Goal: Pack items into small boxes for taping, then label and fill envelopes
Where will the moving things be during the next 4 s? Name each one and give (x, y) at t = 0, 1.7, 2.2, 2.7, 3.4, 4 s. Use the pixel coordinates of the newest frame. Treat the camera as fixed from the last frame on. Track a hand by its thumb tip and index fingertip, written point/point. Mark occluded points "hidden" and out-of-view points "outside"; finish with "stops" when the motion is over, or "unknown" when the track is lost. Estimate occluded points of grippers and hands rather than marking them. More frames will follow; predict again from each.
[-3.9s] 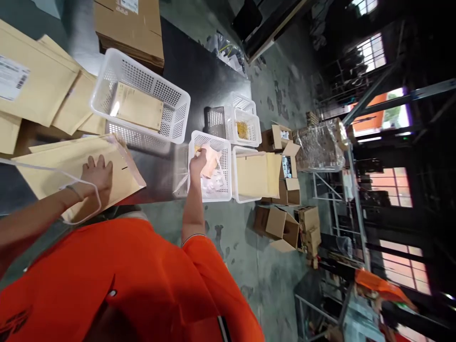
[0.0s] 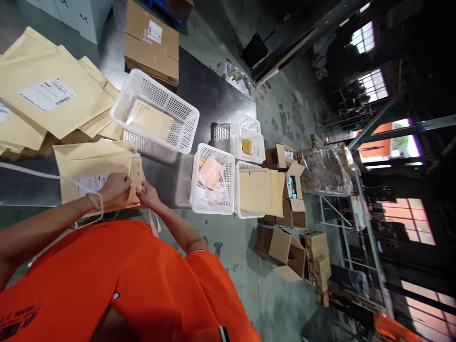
white adhesive backing strips: (154, 221) (144, 171) (158, 174) (174, 176) (166, 189) (156, 199)
right hand: (137, 188)/(138, 189) (150, 144)/(146, 144) (130, 146)/(129, 147) (192, 157)/(184, 159) (143, 174)/(141, 175) (126, 188)/(127, 177)

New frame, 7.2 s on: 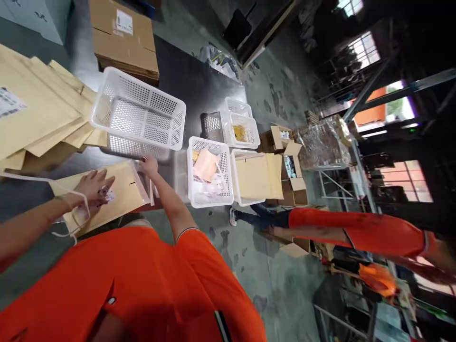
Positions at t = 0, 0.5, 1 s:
white adhesive backing strips: (151, 188) (150, 178) (167, 189)
left hand: (102, 195)/(110, 176) (105, 195)/(111, 177) (126, 192)/(131, 180)
right hand: (138, 162)/(141, 163) (158, 156)/(154, 161) (144, 182)/(143, 181)

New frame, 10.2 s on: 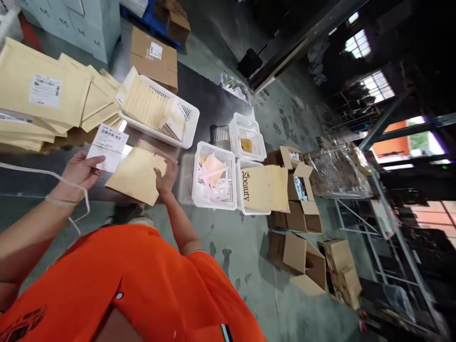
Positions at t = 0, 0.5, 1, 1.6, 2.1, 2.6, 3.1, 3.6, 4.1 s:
folded strip of shipping labels: (108, 148) (136, 174) (190, 156) (215, 141) (192, 164) (182, 174) (166, 156) (151, 188) (146, 181)
plain yellow padded mailers: (137, 174) (150, 173) stops
left hand: (106, 158)/(91, 156) (134, 186)/(131, 175) (192, 161)/(187, 154) (215, 142)/(210, 139) unknown
right hand: (152, 167)/(160, 161) (150, 162)/(151, 165) (266, 141)/(264, 137) (221, 137)/(222, 143) (201, 158)/(198, 159) (186, 171)/(184, 172) (169, 185)/(175, 169) (162, 218)/(161, 205) (146, 177)/(155, 172)

